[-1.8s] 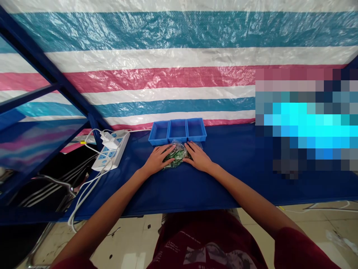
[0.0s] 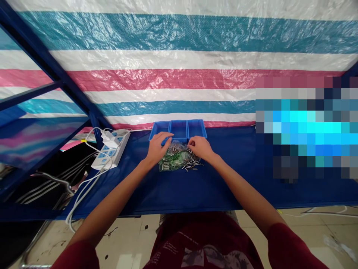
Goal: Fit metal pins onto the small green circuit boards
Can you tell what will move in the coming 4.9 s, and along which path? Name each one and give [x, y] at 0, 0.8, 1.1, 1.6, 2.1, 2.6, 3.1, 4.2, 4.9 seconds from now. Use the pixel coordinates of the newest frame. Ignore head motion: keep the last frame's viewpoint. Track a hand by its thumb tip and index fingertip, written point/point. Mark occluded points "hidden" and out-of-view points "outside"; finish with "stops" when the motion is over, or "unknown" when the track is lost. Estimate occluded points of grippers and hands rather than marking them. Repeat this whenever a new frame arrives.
small clear plastic bag: [186, 146] [178, 144] [181, 146] [178, 144] [181, 147] [181, 147] [180, 146] [179, 148] [182, 145]
left hand: [171, 139]/[174, 137] [171, 142]/[174, 140] [175, 145]/[177, 143] [171, 142]/[172, 139] [179, 150]/[178, 148] [179, 150]/[179, 148] [175, 146]/[176, 147] [175, 146]/[176, 147] [175, 145]/[177, 144]
right hand: [188, 145]/[188, 147] [185, 142]/[184, 143] [186, 143]/[184, 144] [185, 140]/[186, 146] [184, 142]/[187, 149] [182, 143]/[185, 150] [184, 144]/[182, 144] [183, 145]/[181, 146] [187, 141]/[183, 142]

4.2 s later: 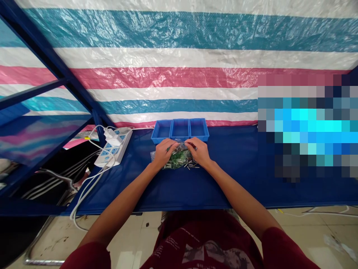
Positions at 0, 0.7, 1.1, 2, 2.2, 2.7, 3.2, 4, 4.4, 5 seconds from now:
left hand: [178, 144]/[179, 145] [178, 143]/[180, 142] [182, 146]/[182, 143] [178, 142]/[179, 145] [177, 142]/[177, 146] [181, 144]/[179, 140] [176, 140]/[175, 143] [181, 143]/[182, 139] [180, 142]/[180, 136] [176, 140]/[176, 142]

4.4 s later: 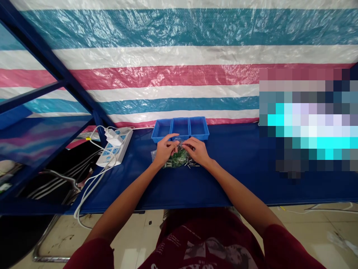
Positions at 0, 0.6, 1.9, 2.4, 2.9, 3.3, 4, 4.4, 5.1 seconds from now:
metal pin: [177, 143] [174, 139] [165, 127] stops
left hand: [179, 141]/[179, 135] [175, 139]/[176, 141] [176, 143]/[177, 143] [176, 142]/[178, 144] [180, 143]/[179, 141] [176, 138]/[175, 140] [178, 141]/[179, 140] [175, 139]/[179, 134] [178, 142]/[183, 136]
right hand: [183, 146]/[181, 146] [188, 140]/[186, 141] [188, 140]/[185, 141] [184, 143]/[183, 142] [186, 141]/[184, 144] [188, 140]/[184, 141] [189, 139]/[184, 141] [189, 139]/[184, 142] [182, 146]/[181, 146]

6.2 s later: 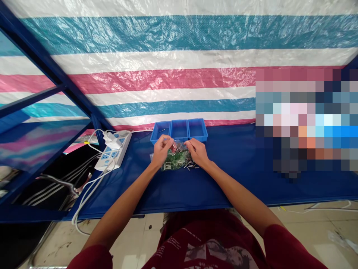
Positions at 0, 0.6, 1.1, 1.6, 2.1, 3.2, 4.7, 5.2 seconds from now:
metal pin: hidden [175, 144] [178, 144] [159, 130] hidden hidden hidden hidden
left hand: [175, 140]/[173, 142] [178, 144]/[177, 137] [179, 146]/[178, 146] [161, 129]/[163, 132] [177, 153]/[176, 145] [179, 148]/[179, 148] [180, 147]/[178, 148] [181, 150]/[177, 151]

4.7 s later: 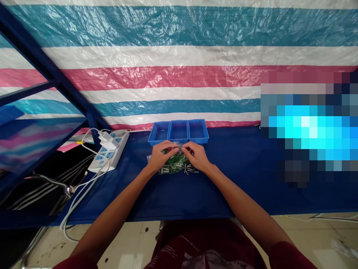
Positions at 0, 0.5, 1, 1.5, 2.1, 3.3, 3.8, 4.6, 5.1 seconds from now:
small clear plastic bag: [180, 148] [179, 148] [177, 147] [177, 146] [178, 148] [176, 147] [193, 127] [197, 129] [197, 129]
left hand: [179, 149]/[177, 150] [180, 153]/[176, 153] [177, 149]/[178, 143] [179, 150]/[177, 150] [179, 151]/[178, 148] [178, 151]/[177, 154] [168, 141]/[170, 145] [172, 145]/[172, 148] [173, 146]/[174, 149]
right hand: [182, 148]/[181, 152] [185, 148]/[179, 148] [184, 149]/[178, 150] [181, 150]/[179, 148] [181, 149]/[178, 150] [179, 150]/[179, 150] [195, 133]/[196, 132] [186, 153]/[185, 150] [186, 155]/[190, 158]

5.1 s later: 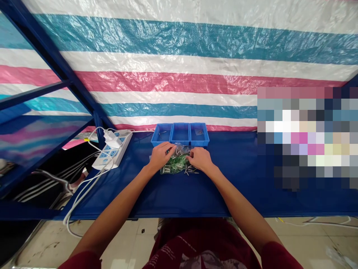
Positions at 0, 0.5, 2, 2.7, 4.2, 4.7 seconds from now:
green circuit board in clear bag: hidden [184, 152] [180, 146] [179, 149] [179, 145] [178, 145]
left hand: [176, 147]/[176, 150] [176, 148]/[176, 151] [179, 149]/[177, 146] [180, 150]/[176, 153] [175, 145]/[178, 141] [175, 146]/[173, 147]
right hand: [187, 157]/[191, 160] [189, 149]/[189, 152] [191, 148]/[184, 140] [183, 150]/[181, 147] [185, 148]/[180, 145] [185, 148]/[184, 139]

